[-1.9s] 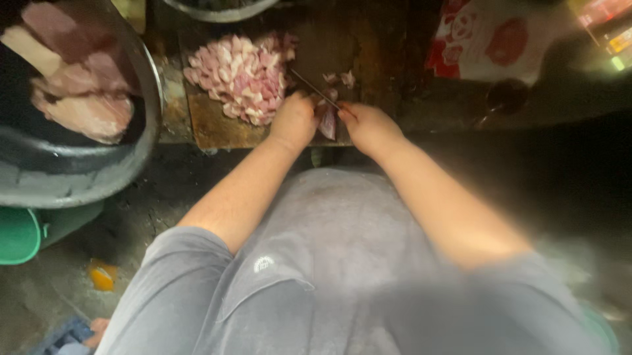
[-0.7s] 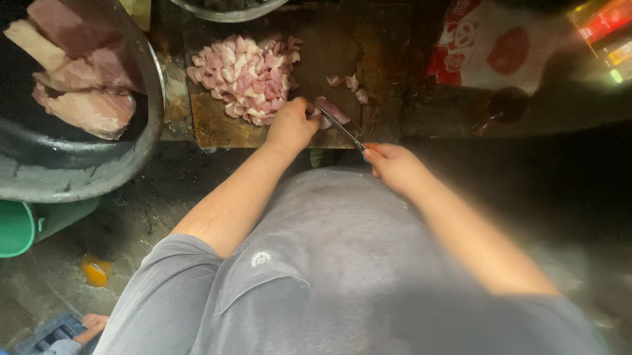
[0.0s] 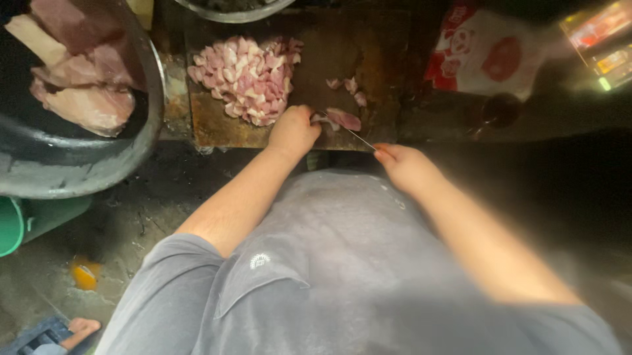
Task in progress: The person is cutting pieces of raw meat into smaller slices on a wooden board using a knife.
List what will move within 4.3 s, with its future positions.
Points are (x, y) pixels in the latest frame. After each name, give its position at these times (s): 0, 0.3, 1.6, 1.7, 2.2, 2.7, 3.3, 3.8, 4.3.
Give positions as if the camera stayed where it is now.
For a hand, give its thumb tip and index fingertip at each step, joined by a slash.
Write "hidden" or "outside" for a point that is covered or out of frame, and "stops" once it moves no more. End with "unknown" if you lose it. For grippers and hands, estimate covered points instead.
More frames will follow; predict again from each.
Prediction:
knife with blue handle: (361, 140) (321, 112) (340, 131) (328, 121) (345, 133) (349, 139) (385, 146) (398, 132) (384, 130)
small piece of raw meat: (343, 118) (343, 118) (343, 118) (343, 118) (343, 118) (343, 118) (343, 118) (362, 95) (330, 119)
left hand: (314, 124)/(311, 117) (327, 130)/(326, 127) (305, 118)/(303, 118) (307, 121)/(306, 120) (309, 125)/(304, 116) (283, 112)/(284, 105) (293, 109)/(290, 104) (343, 110)/(350, 99) (311, 105)/(317, 90)
right hand: (375, 150)/(376, 143) (341, 127)/(341, 123) (359, 149)/(359, 143) (343, 134)/(344, 132) (363, 149)/(364, 141) (367, 155)/(370, 146) (407, 172)/(406, 161) (414, 166)/(413, 154) (402, 163)/(405, 151)

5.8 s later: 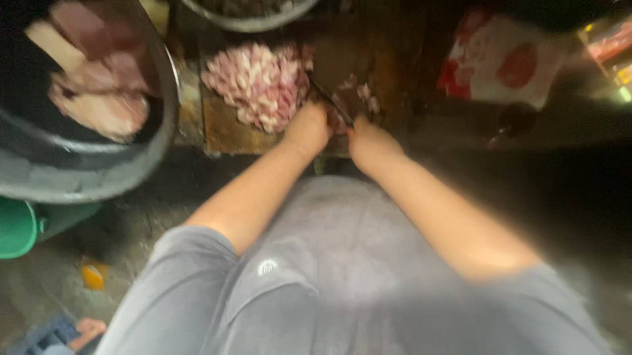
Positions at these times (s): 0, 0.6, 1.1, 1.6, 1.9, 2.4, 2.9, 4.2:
knife with blue handle: (334, 106) (369, 131) (374, 136) (369, 142) (342, 115) (367, 131) (336, 120) (419, 142)
thin strip of raw meat: hidden (347, 102) (373, 82) stops
left hand: (334, 121)/(330, 114) (330, 127)/(331, 117) (333, 121)/(334, 117) (336, 122)/(335, 117) (342, 124)/(340, 117) (326, 123)/(320, 120) (328, 126)/(327, 123) (364, 108)/(362, 90)
right hand: (350, 128)/(358, 130) (381, 156)/(393, 159) (394, 162)/(393, 147) (388, 165)/(384, 155) (358, 134)/(354, 127) (386, 156)/(382, 148) (354, 139)/(351, 134) (433, 175)/(427, 168)

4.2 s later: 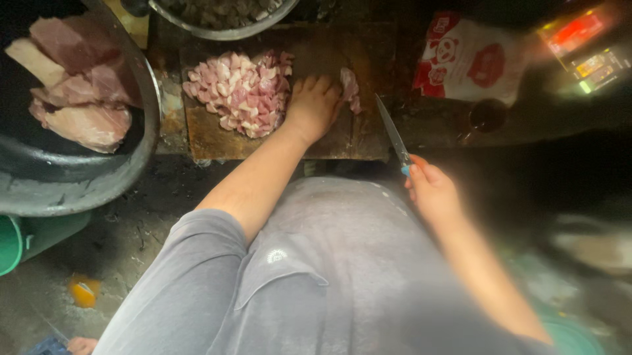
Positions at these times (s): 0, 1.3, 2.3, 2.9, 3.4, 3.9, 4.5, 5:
knife with blue handle: (395, 138) (390, 130) (385, 131) (359, 140) (346, 142) (318, 114) (340, 141) (352, 140)
thin strip of raw meat: (350, 86) (346, 97) (307, 94) (324, 117) (328, 114) (327, 112) (333, 115) (330, 110)
left hand: (341, 108)/(337, 90) (334, 95)/(346, 82) (306, 101)/(308, 90) (314, 131)/(312, 118) (316, 128)/(314, 120) (316, 126)/(313, 122) (307, 121)/(306, 106) (325, 116)/(318, 112)
right hand: (411, 169)/(405, 162) (408, 164)/(403, 154) (403, 165)/(400, 154) (382, 169)/(373, 146) (371, 167)/(360, 145) (341, 137)/(330, 116) (360, 157)/(346, 134) (376, 168)/(367, 143)

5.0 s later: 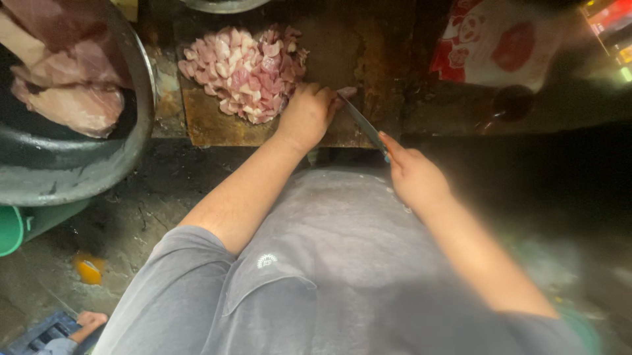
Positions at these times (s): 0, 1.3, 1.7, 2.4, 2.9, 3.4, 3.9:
knife with blue handle: (366, 128) (370, 128) (352, 109) (386, 153) (390, 149) (389, 143) (380, 147)
pile of diced meat: (243, 72) (243, 72) (243, 72) (243, 72) (243, 61) (234, 62) (203, 65)
left hand: (339, 102)/(332, 97) (339, 100)/(333, 96) (338, 102)/(330, 99) (345, 116)/(356, 102) (292, 102)/(292, 82) (309, 87)/(314, 63) (259, 71)/(253, 57)
right hand: (391, 159)/(383, 133) (391, 160)/(384, 132) (367, 123)/(359, 100) (408, 178)/(400, 154) (413, 176)/(406, 153) (413, 170)/(408, 147) (404, 172)/(403, 148)

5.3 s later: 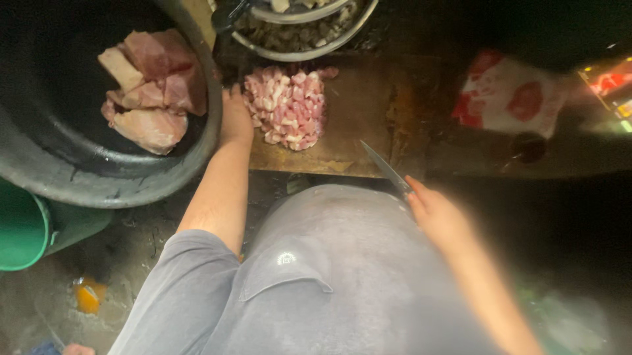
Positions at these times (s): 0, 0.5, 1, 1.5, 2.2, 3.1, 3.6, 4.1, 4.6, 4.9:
pile of diced meat: (285, 105) (285, 105) (285, 105) (285, 105) (288, 109) (277, 95) (270, 94) (263, 108) stops
slab of raw meat with pale fat: (123, 72) (123, 72) (123, 72) (123, 72) (123, 72) (123, 72) (123, 72) (123, 72) (116, 65) (113, 58)
left hand: (235, 99)/(233, 85) (233, 100)/(231, 96) (230, 104)/(229, 100) (236, 108)/(236, 102) (252, 128)/(259, 111) (344, 103)/(336, 78) (314, 133)/(313, 109) (182, 137)/(165, 118) (153, 107)/(135, 81) (146, 88)/(132, 75)
right hand: (410, 198)/(411, 179) (417, 200)/(418, 181) (420, 200)/(422, 180) (418, 198)/(420, 178) (414, 193)/(415, 173) (417, 191)/(418, 171) (416, 191)/(417, 169) (410, 189)/(410, 166) (401, 196)/(405, 176) (395, 206)/(402, 189)

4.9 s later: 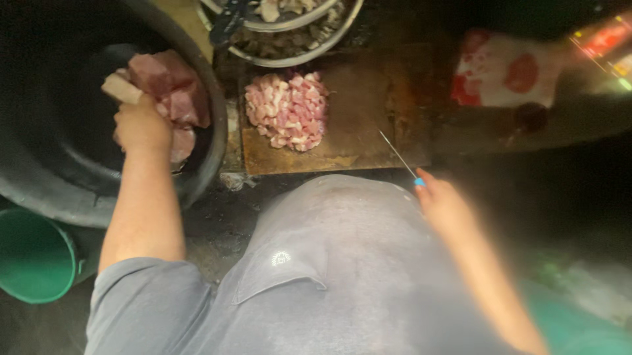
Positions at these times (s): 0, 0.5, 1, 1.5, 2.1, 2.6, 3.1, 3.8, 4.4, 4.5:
knife with blue handle: (402, 161) (400, 153) (397, 148) (399, 151) (378, 128) (339, 112) (371, 109) (388, 126) stops
slab of raw meat with pale fat: (126, 91) (121, 113) (116, 102) (304, 70) (326, 121) (328, 119) (320, 110) (334, 122) (331, 130) (331, 126)
square chunk of raw meat: hidden hidden hidden hidden (346, 80) (346, 80) (352, 73) (359, 74) stops
left hand: (162, 114)/(147, 103) (101, 113)/(89, 111) (77, 97)/(82, 100) (280, 50)/(276, 44) (329, 136)/(323, 116) (327, 136)/(334, 122) (325, 136)/(321, 115) (341, 134)/(333, 109) (331, 130)/(322, 111) (335, 124)/(324, 107)
right hand: (419, 189)/(422, 171) (421, 180)/(423, 162) (421, 172)/(420, 154) (419, 171)/(417, 154) (404, 153)/(401, 143) (362, 127)/(361, 122) (385, 121)/(386, 111) (407, 149)/(407, 138) stops

